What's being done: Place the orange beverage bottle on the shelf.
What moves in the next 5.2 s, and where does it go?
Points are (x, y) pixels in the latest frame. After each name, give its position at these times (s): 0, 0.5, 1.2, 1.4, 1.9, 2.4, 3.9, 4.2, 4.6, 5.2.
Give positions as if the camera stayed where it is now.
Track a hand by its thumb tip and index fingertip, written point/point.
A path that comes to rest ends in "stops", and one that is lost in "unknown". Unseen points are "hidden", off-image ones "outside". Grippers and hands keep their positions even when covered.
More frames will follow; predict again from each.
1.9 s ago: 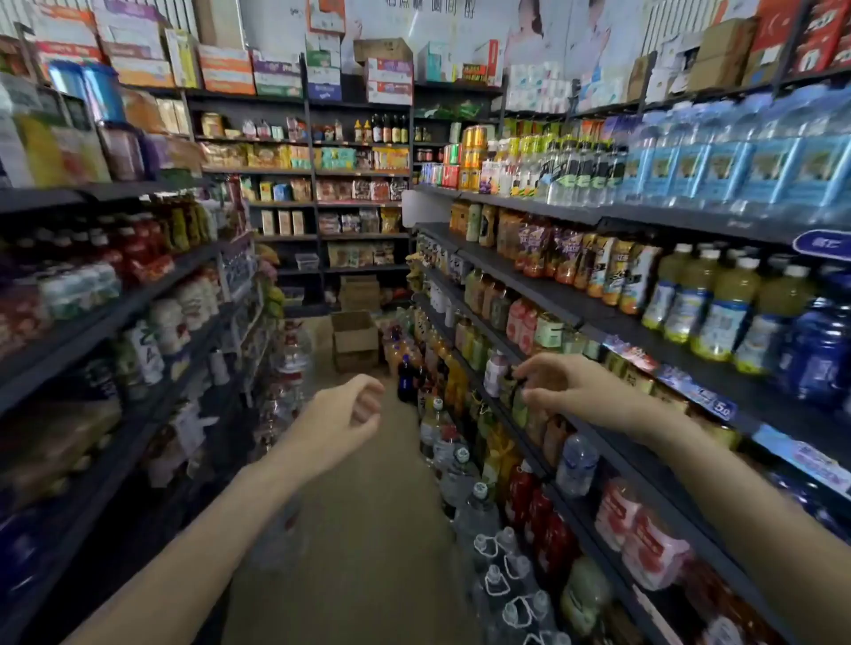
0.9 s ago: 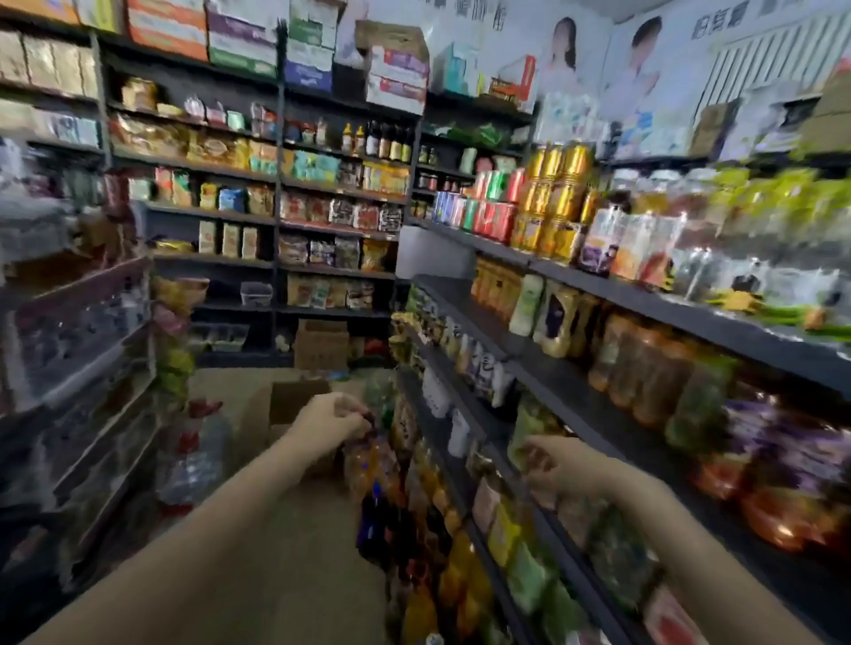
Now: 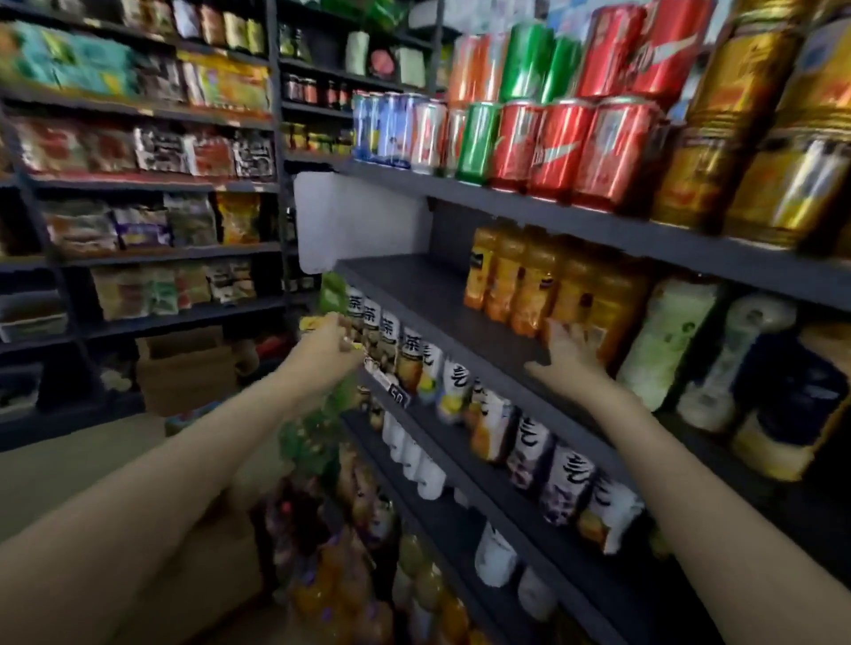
orange juice bottle with yellow cap: (481, 266) (481, 266) (482, 264) (485, 266) (437, 270) (416, 267) (401, 242) (390, 244) (392, 244) (432, 246)
orange juice bottle with yellow cap: hidden hidden hidden hidden (389, 204) (389, 204) (389, 204) (389, 204) (389, 204) (476, 249)
left hand: (364, 349)/(350, 324) (411, 301)/(406, 283) (480, 295)/(480, 265) (487, 294)/(487, 272) (418, 299)/(445, 270) (396, 277)/(413, 252) (399, 279)/(402, 249) (388, 277)/(400, 257) (398, 288)/(417, 261) (434, 270)/(433, 255)
right hand: (522, 360)/(544, 316) (500, 316)/(539, 299) (520, 310)/(546, 301) (509, 298)/(532, 286) (447, 258)/(460, 259) (446, 256)/(470, 282) (389, 242)/(425, 243) (394, 243)/(421, 240) (379, 253)/(407, 227) (467, 267)/(503, 263)

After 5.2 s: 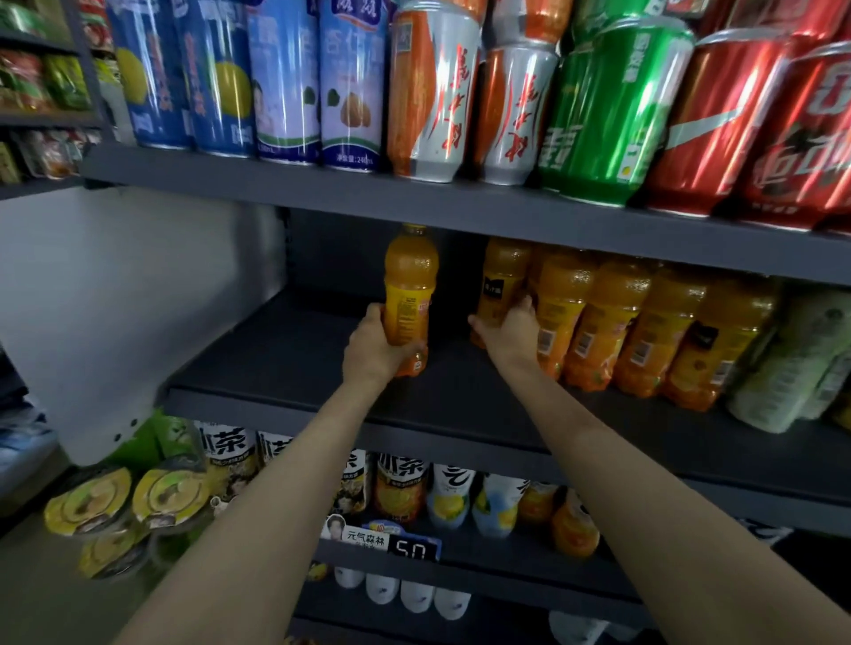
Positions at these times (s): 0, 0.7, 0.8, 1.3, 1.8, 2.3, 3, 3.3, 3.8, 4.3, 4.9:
orange juice bottle with yellow cap: (501, 289) (486, 308) (482, 314) (494, 343) (526, 369) (546, 396) (524, 366) (516, 383) (520, 337) (489, 311) (474, 294)
left hand: (423, 339)/(390, 310) (419, 335)/(388, 303) (405, 337)/(377, 299) (452, 406)/(424, 355) (448, 426)/(458, 407) (476, 437)/(467, 358) (543, 372)/(508, 307) (498, 364)/(490, 302) (386, 327)/(376, 302) (415, 331)/(391, 305) (419, 337)/(393, 303)
right hand: (470, 316)/(517, 293) (456, 336)/(508, 301) (451, 347)/(494, 311) (487, 338)/(494, 327) (547, 354)/(526, 330) (547, 366)/(547, 372) (515, 408)/(557, 327) (495, 436)/(523, 354) (488, 364)/(527, 343) (470, 360)/(498, 343) (477, 338)/(498, 318)

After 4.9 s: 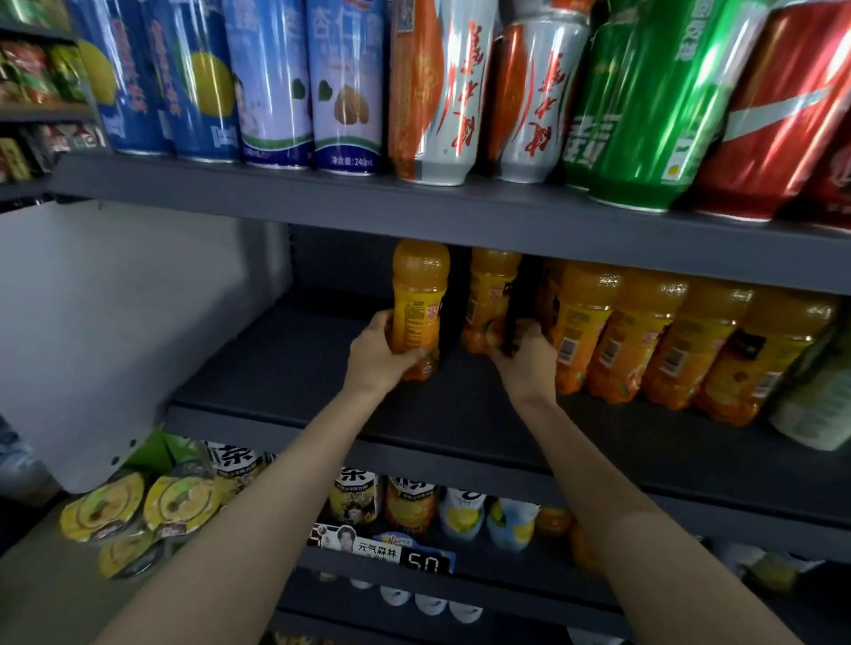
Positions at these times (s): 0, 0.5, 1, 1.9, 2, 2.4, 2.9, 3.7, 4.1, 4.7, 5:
orange juice bottle with yellow cap: (419, 309) (479, 313) stops
orange juice bottle with yellow cap: (489, 301) (513, 298) stops
orange juice bottle with yellow cap: (581, 326) (595, 318) (589, 343) (611, 441) (621, 450) (630, 451) (637, 419) (416, 327) (422, 317) stops
orange juice bottle with yellow cap: hidden hidden hidden (604, 320) (604, 320) (604, 320) (604, 320) (604, 320) (571, 304) (620, 391) (714, 459)
left hand: (429, 347)/(402, 309) (484, 348)/(461, 311) (473, 346)/(449, 308) (480, 390)/(493, 406) (491, 415)/(506, 421) (526, 466)/(503, 382) (532, 478)/(519, 382) (433, 362)/(405, 331) (441, 349)/(406, 323) (482, 380)/(468, 352) (564, 427)/(550, 413)
right hand: (492, 345)/(515, 323) (543, 342)/(614, 307) (547, 356)/(589, 319) (601, 375)/(591, 354) (615, 378)/(588, 348) (606, 396)/(600, 373) (622, 429)/(625, 357) (541, 359)/(578, 335) (530, 310)/(567, 318) (556, 399)/(569, 360) (616, 392)/(610, 361)

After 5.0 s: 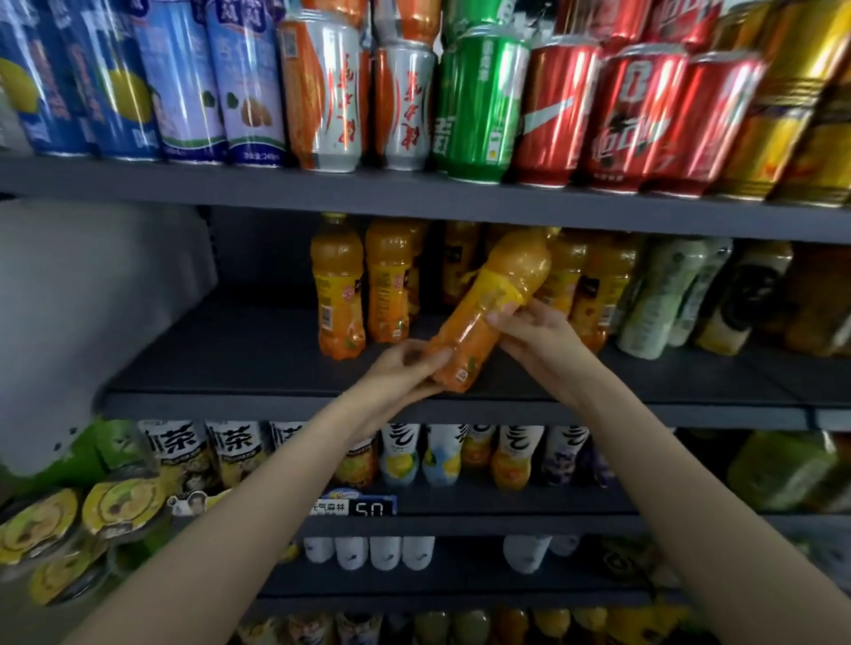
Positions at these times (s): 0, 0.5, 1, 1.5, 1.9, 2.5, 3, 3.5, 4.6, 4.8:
orange juice bottle with yellow cap: (492, 309) (504, 339) (433, 472) outside outside outside outside hidden hidden hidden
left hand: (452, 349)/(447, 348) (447, 359)/(463, 380) (388, 474)/(350, 423) outside outside outside outside (412, 369)/(401, 337) (365, 307)/(322, 289) (366, 307)/(324, 287)
right hand: (485, 318)/(483, 300) (518, 319)/(503, 304) (501, 367)/(503, 379) outside outside outside outside (520, 337)/(518, 307) (462, 276)/(486, 273) (445, 308)/(480, 292)

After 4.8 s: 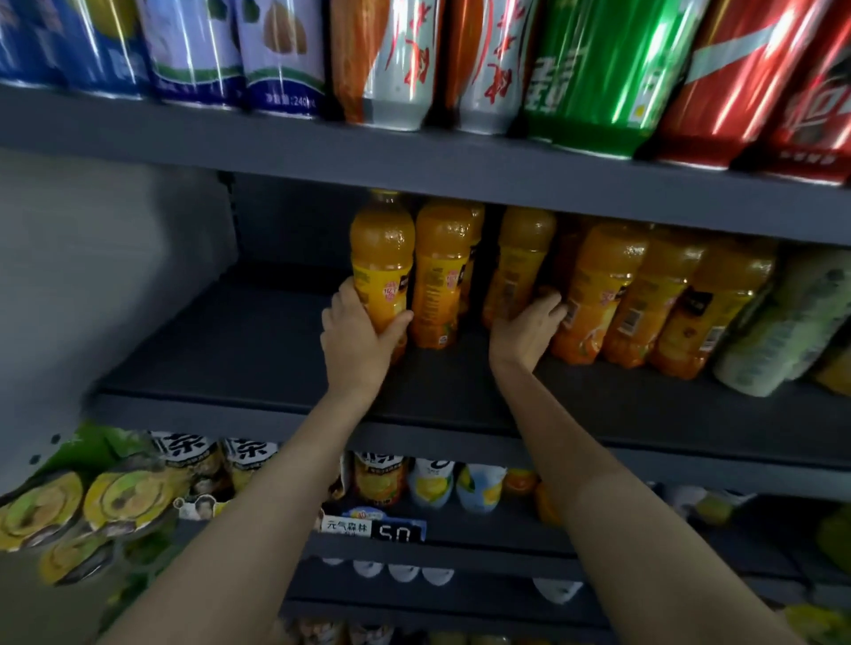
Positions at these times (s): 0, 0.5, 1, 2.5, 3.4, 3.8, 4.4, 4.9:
orange juice bottle with yellow cap: (382, 273) (380, 274) (382, 285) (382, 285) (382, 285) (381, 282) (385, 284) (519, 299)
orange juice bottle with yellow cap: (519, 266) (526, 304) (571, 365) (582, 395) (543, 339) (524, 300) (509, 272) hidden
left hand: (409, 309)/(359, 279) (393, 312)/(350, 276) (514, 376)/(498, 357) (504, 465)/(480, 377) (450, 383)/(430, 329) (394, 330)/(353, 292) (399, 337)/(367, 304) (509, 365)/(499, 319)
right hand: (501, 312)/(546, 294) (487, 326)/(533, 297) (572, 345)/(564, 338) (578, 371)/(582, 359) (514, 359)/(567, 316) (501, 312)/(541, 286) (488, 302)/(522, 288) (498, 333)/(516, 309)

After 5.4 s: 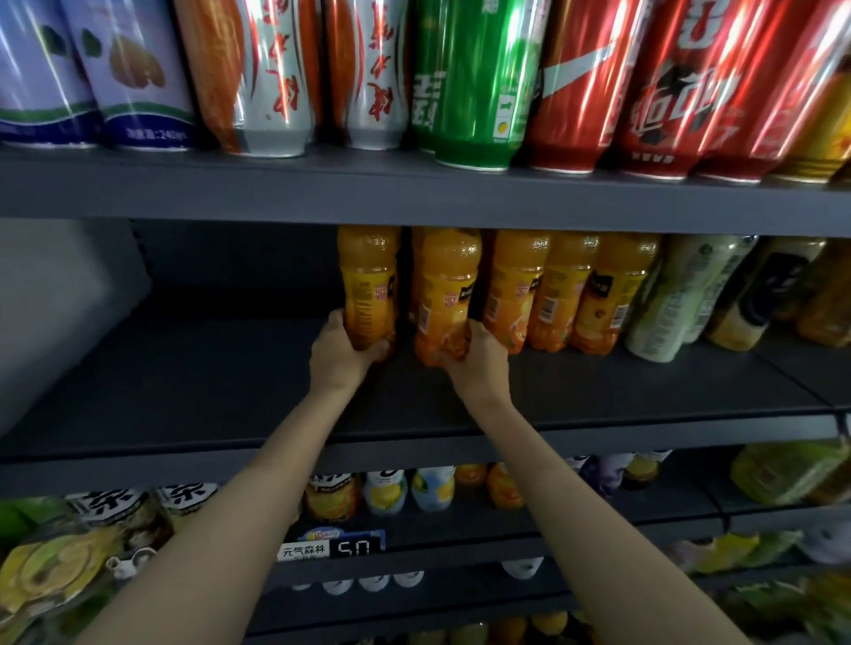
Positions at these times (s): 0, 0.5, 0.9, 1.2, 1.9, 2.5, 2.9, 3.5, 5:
orange juice bottle with yellow cap: (515, 290) (523, 284) (547, 289) (654, 333) (779, 376) (843, 451) outside outside (433, 312)
orange juice bottle with yellow cap: hidden hidden hidden hidden (632, 280) (632, 280) (632, 280) hidden (497, 270)
left hand: (388, 339)/(354, 312) (391, 336)/(354, 307) (444, 339)/(421, 298) (525, 353)/(520, 354) (550, 339)/(538, 360) (585, 459)/(563, 383) (589, 445)/(585, 383) (613, 502)/(593, 446) (435, 345)/(384, 311)
right hand: (435, 353)/(455, 330) (479, 318)/(508, 297) (492, 306)/(525, 290) (546, 334)/(544, 314) (640, 310)/(597, 307) (633, 348)/(615, 345) (622, 424)/(643, 313) (563, 372)/(554, 324) (473, 313)/(516, 294)

